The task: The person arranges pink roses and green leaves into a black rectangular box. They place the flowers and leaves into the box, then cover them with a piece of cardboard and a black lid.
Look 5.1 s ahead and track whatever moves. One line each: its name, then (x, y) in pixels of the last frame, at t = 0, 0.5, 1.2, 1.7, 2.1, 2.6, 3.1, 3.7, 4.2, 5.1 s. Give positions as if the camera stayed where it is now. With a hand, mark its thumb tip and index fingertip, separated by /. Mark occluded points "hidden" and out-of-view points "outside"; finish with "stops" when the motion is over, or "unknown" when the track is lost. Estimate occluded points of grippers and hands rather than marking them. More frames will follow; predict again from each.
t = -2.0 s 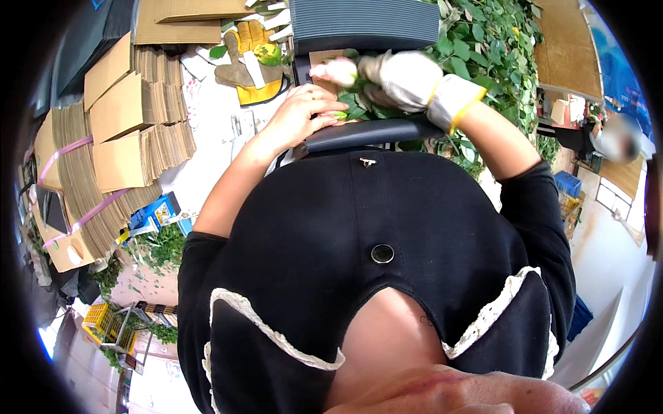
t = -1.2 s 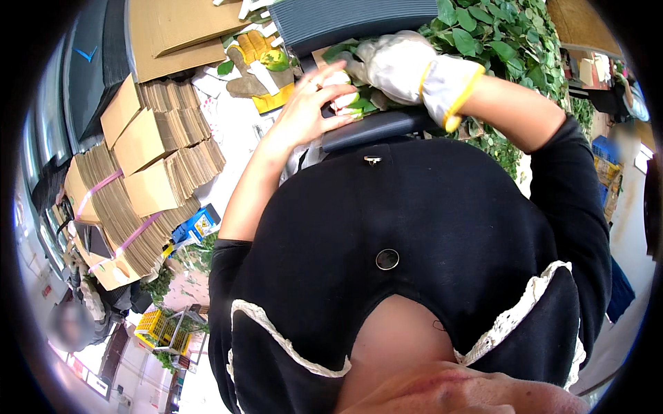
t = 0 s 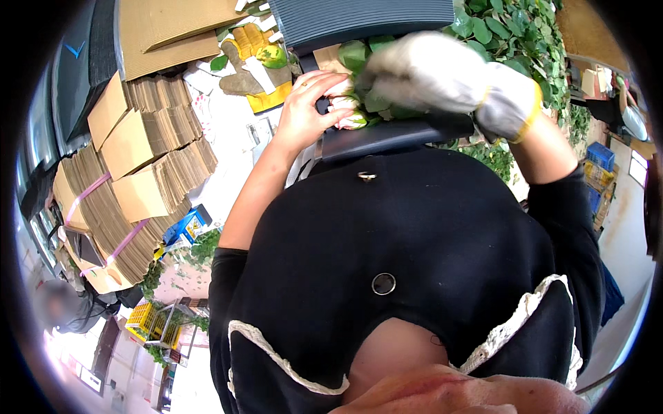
left hand: (346, 112)/(338, 78) (324, 112)/(320, 80) (349, 110)/(314, 63) (350, 119)/(342, 88) (353, 116)/(339, 77) (348, 119)/(339, 84) (339, 119)/(334, 86) (348, 123)/(341, 87) (349, 117)/(340, 84) (348, 123)/(343, 90)
right hand: (397, 85)/(389, 78) (472, 81)/(470, 82) (487, 66)/(474, 50) outside unknown

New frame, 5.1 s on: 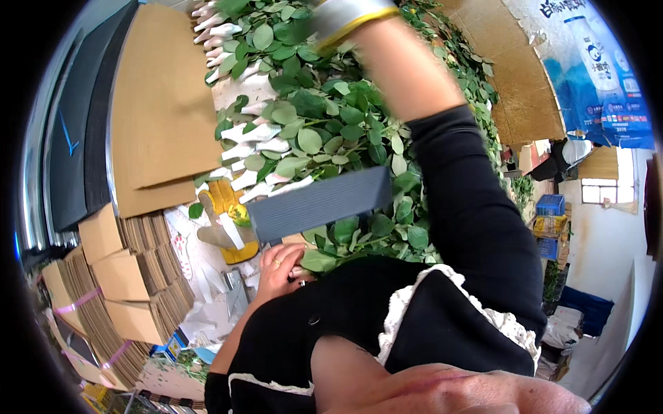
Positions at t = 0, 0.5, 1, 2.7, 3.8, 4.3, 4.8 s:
bunch of pink roses: (285, 16) (258, 10) (282, 7) (341, 27) hidden (282, 219) (598, 211)
left hand: (306, 276)/(301, 251) (306, 273)/(302, 247) (304, 276)/(302, 250) outside (177, 74)/(175, 57) (233, 255)/(242, 219) (293, 263)/(292, 237)
right hand: outside (276, 2)/outside (305, 11)/(303, 4) (368, 6)/(355, 1) unknown

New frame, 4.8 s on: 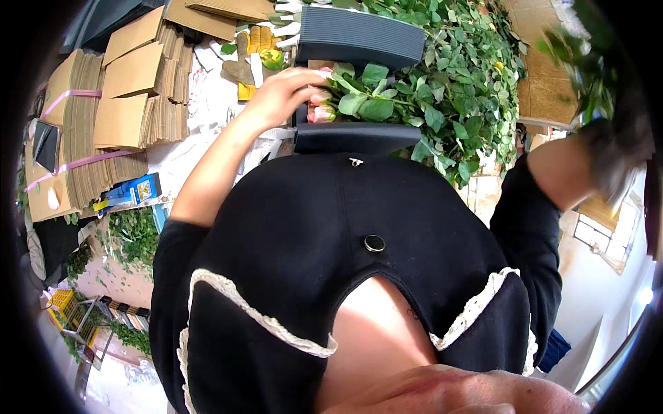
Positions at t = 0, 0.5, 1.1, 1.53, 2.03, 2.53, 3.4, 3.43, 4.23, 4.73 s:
bunch of pink roses: (590, 62) (343, 80) (385, 69) (340, 103) (324, 99) (323, 104) (322, 104) (322, 105) (326, 93) (326, 93)
left hand: (313, 99)/(321, 75) (330, 117)/(327, 88) (324, 105)/(324, 92) (321, 103)/(322, 91) (323, 105)/(326, 87) (321, 115)/(330, 86) (322, 118)/(327, 90) (322, 118)/(327, 89) (320, 119)/(323, 92) (325, 108)/(328, 91)

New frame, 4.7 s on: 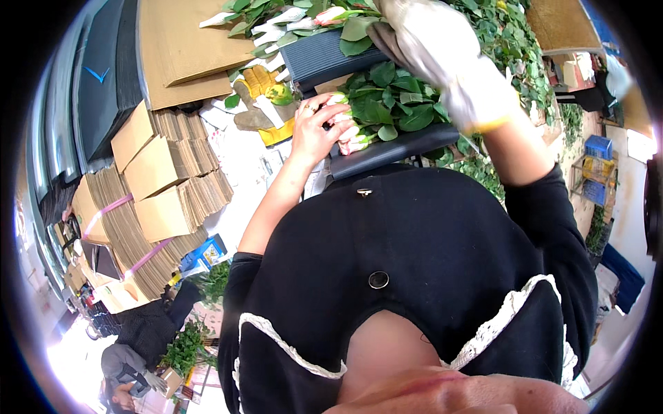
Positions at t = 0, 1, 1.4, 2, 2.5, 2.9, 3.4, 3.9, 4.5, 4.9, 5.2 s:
black corrugated wrapping sheet: (394, 150) (394, 150) (394, 150) (394, 150) (394, 150) (394, 150) (393, 165) (381, 134) (362, 123) (367, 103) (358, 105)
brown cardboard strip: hidden hidden hidden hidden hidden hidden hidden hidden hidden (153, 138) (427, 126)
left hand: (350, 125)/(346, 107) (351, 122)/(343, 96) (348, 121)/(336, 97) (333, 117)/(322, 96) (352, 136)/(341, 105) (354, 131)/(341, 99) (335, 119)/(323, 89) (314, 110)/(310, 96) (325, 89)/(319, 81) (321, 82)/(317, 91) (313, 82)/(305, 92)
right hand: (380, 28)/(378, 20) (372, 85)/(346, 75) (352, 95)/(335, 83) (361, 94)/(357, 86) (353, 95)/(350, 83) (352, 89)/(343, 80) (473, 172)/(473, 168) (355, 134)/(326, 106) (313, 124)/(286, 110) (192, 88)/(159, 101) (444, 75)/(420, 63)

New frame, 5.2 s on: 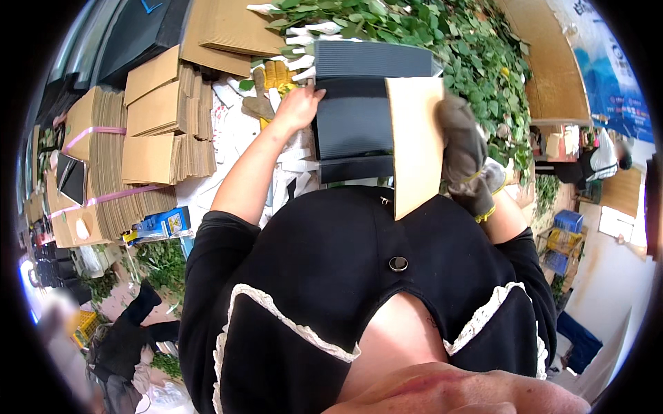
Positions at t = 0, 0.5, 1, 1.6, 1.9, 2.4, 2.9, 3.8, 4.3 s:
black corrugated wrapping sheet: (357, 119) (399, 111) stops
brown cardboard strip: (416, 143) (353, 122) (352, 126) (357, 113) stops
pink rose with leafy stem: hidden hidden hidden outside (442, 2) (382, 126) (330, 152) (356, 145) (359, 146)
white bud sleeve: hidden hidden hidden hidden hidden (343, 126) (293, 144) (296, 146) hidden
left hand: (322, 91)/(311, 99) (316, 92)/(306, 100) (337, 153)/(345, 125) (340, 159)/(342, 151) (341, 155)/(340, 152) (337, 151)/(341, 124) (283, 138)/(290, 131) (286, 152)/(283, 144) (275, 141)/(271, 125)
right hand: (441, 103)/(423, 91) (359, 111)/(376, 120) (380, 129)/(386, 124) (293, 9)/(293, 9) outside (395, 138)/(381, 107) (372, 141)/(373, 134) (378, 147)/(369, 142) (380, 148)/(373, 145)

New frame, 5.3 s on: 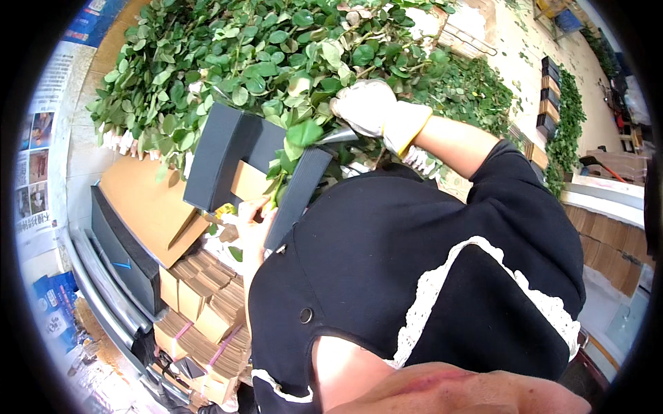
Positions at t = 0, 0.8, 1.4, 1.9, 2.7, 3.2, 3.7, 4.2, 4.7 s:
pink rose with leafy stem: hidden hidden hidden (188, 116) (253, 185) (266, 197) (274, 196) (291, 201) hidden
white bud sleeve: hidden hidden hidden hidden (251, 203) (249, 254) hidden hidden hidden
left hand: (275, 213)/(266, 199) (273, 215)/(270, 203) (287, 218)/(282, 204) (294, 215)/(290, 201) (255, 206)/(254, 188) (250, 250)/(228, 236) (287, 216)/(279, 202) (297, 213)/(294, 201) (302, 217)/(301, 207)
right hand: (346, 110)/(348, 108) (318, 79)/(318, 71) (295, 67)/(300, 62) (245, 12)/(235, 8) (286, 143)/(259, 143) (276, 182)/(269, 180) (280, 145)/(271, 138) (245, 88)/(220, 85) (152, 86)/(147, 84)

